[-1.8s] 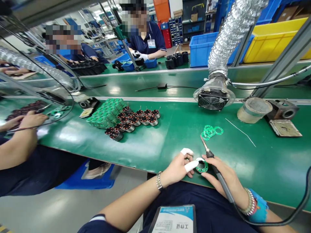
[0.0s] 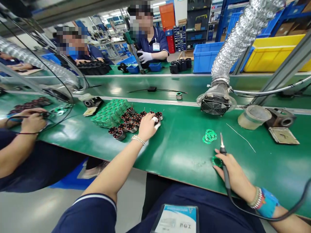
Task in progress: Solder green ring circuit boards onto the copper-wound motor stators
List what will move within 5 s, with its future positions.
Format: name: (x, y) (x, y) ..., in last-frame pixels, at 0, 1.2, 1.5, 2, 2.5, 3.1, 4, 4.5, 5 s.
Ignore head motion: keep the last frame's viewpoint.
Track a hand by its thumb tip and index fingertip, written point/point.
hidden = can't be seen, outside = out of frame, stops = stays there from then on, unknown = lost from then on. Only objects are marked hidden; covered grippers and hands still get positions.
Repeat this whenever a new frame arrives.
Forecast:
soldering iron: (225, 165) (220, 174) (220, 175) (222, 180) (245, 188) (244, 186) (243, 187) (245, 188) (268, 171)
copper-wound motor stator: (156, 122) (186, 163) (191, 168) (195, 174) (194, 168) stops
green ring circuit board: (217, 161) (208, 168) stops
left hand: (159, 126)/(158, 121) (182, 176)/(184, 152) (193, 181)/(193, 163) (201, 186)/(201, 169) (197, 177)/(200, 163) stops
right hand: (217, 166)/(215, 157) (208, 173)/(207, 165) (208, 173)/(207, 166) (213, 176)/(209, 174) (230, 182)/(227, 173) (230, 180)/(224, 175) (229, 181)/(223, 176) (230, 182)/(226, 176) (249, 158)/(247, 150)

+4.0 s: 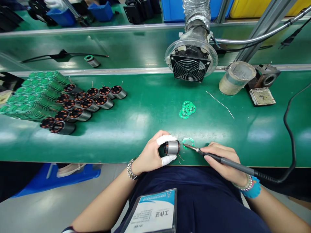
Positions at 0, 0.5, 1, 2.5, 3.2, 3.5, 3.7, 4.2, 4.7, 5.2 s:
soldering iron: (221, 160) (223, 160) (249, 138) (206, 142) (187, 143) (188, 144) (192, 146) (201, 149) (195, 148) (191, 149)
green ring circuit board: (188, 143) (188, 143) (188, 143) (189, 138) (178, 145) (177, 145) (176, 145) (176, 147) (175, 148) (178, 144)
left hand: (175, 156)/(177, 141) (175, 156)/(177, 142) (174, 155)/(176, 141) (181, 157)/(176, 140) (178, 155)/(172, 141) (175, 163)/(177, 149) (175, 157)/(179, 150) (173, 157)/(178, 150) (173, 156)/(177, 150) (172, 157)/(175, 145)
right hand: (206, 156)/(200, 152) (208, 156)/(203, 152) (230, 128)/(228, 119) (183, 151)/(185, 133) (173, 159)/(169, 140) (173, 160)/(169, 138) (176, 159)/(172, 138) (187, 150)/(184, 139) (183, 146)/(177, 139) (175, 155)/(173, 140)

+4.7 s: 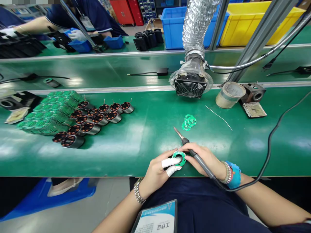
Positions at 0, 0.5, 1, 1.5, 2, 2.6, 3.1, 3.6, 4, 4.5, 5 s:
soldering iron: (198, 159) (195, 159) (198, 158) (186, 161) (206, 174) (209, 175) (198, 165) (195, 166) (189, 162) (206, 169) (212, 176)
left hand: (178, 167)/(182, 160) (177, 168)/(179, 156) (178, 161)/(175, 160) (175, 160)/(174, 161) (174, 160)/(173, 161) (173, 159)/(172, 160) (173, 159)/(172, 159) (177, 164)/(176, 163) (178, 162)/(176, 163) (175, 164)/(175, 165) (175, 163)/(174, 165)
right hand: (187, 157)/(181, 150) (181, 166)/(178, 151) (182, 159)/(178, 149) (178, 158)/(171, 151) (195, 171)/(187, 162) (196, 172)/(187, 168) (186, 164)/(177, 158) (182, 166)/(179, 153) (178, 160)/(172, 154) (194, 167)/(187, 160) (199, 172)/(190, 170)

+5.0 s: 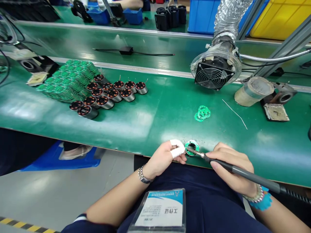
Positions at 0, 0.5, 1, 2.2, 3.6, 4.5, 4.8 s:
soldering iron: (229, 168) (227, 161) (210, 153) (220, 164) (211, 158) (209, 149) (209, 150)
left hand: (186, 151)/(184, 152) (187, 151)/(185, 152) (183, 157)/(187, 157) (189, 153)/(187, 155) (188, 152)/(187, 153) (182, 149)/(185, 143) (185, 146)/(185, 149)
right hand: (214, 162)/(206, 158) (210, 158)/(204, 151) (196, 156)/(194, 142) (208, 159)/(203, 155) (197, 157)/(198, 146) (194, 149)/(196, 138) (194, 149)/(196, 138)

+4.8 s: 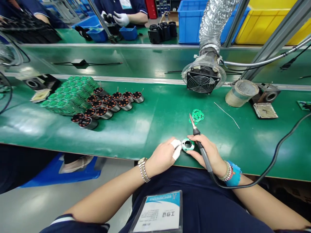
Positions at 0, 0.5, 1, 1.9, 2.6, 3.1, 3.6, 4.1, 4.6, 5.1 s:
copper-wound motor stator: (188, 145) (196, 146) (206, 145) (206, 152) (211, 152) (212, 149) (211, 146) (215, 159) (208, 153) (210, 153)
green ring circuit board: (188, 144) (196, 145) (205, 144) (206, 151) (210, 151) (211, 148) (210, 145) (213, 156) (208, 152) (210, 152)
left hand: (180, 149)/(181, 151) (180, 150)/(180, 151) (187, 147)/(182, 152) (184, 147)/(181, 154) (183, 146)/(183, 152) (182, 148)/(184, 147) (189, 146)/(185, 146) (186, 147)/(183, 150) (183, 151)/(183, 151) (184, 147)/(182, 154)
right hand: (189, 151)/(190, 140) (189, 151)/(190, 141) (190, 151)/(190, 141) (190, 154)/(190, 146) (191, 154)/(190, 147) (190, 154)/(190, 147) (191, 154)/(189, 147) (194, 154)/(193, 143) (192, 153)/(191, 144) (192, 154)/(191, 146)

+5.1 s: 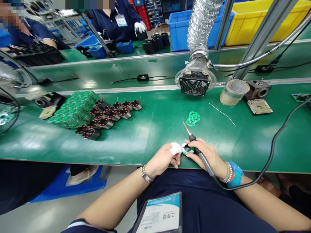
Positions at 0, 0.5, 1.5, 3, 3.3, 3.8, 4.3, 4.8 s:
soldering iron: (201, 155) (200, 155) (221, 139) (213, 128) (211, 128) (210, 151) (209, 153) (206, 150)
copper-wound motor stator: (188, 150) (190, 148) (189, 143) (140, 70) stops
green ring circuit board: (188, 149) (190, 148) (190, 143) (141, 68) stops
copper-wound motor stator: (137, 106) (137, 106) (137, 106) (137, 106) (137, 106) (136, 105) (180, 150) (178, 152)
green ring circuit board: hidden hidden hidden (204, 122) (204, 123) (199, 145) (198, 147) (199, 150)
green ring circuit board: hidden hidden hidden (195, 119) (182, 114) stops
left hand: (181, 149)/(180, 156) (180, 151)/(181, 152) (193, 161)/(191, 143) (196, 123)/(196, 112) (184, 120)/(182, 108) (140, 105)/(138, 103) (182, 159)/(182, 147) (184, 162)/(182, 146)
right hand: (189, 155)/(187, 147) (189, 155)/(187, 147) (206, 135)/(208, 126) (204, 128)/(205, 118) (205, 126)/(205, 117) (203, 149)/(199, 140) (198, 154)/(195, 143) (194, 151)/(194, 142)

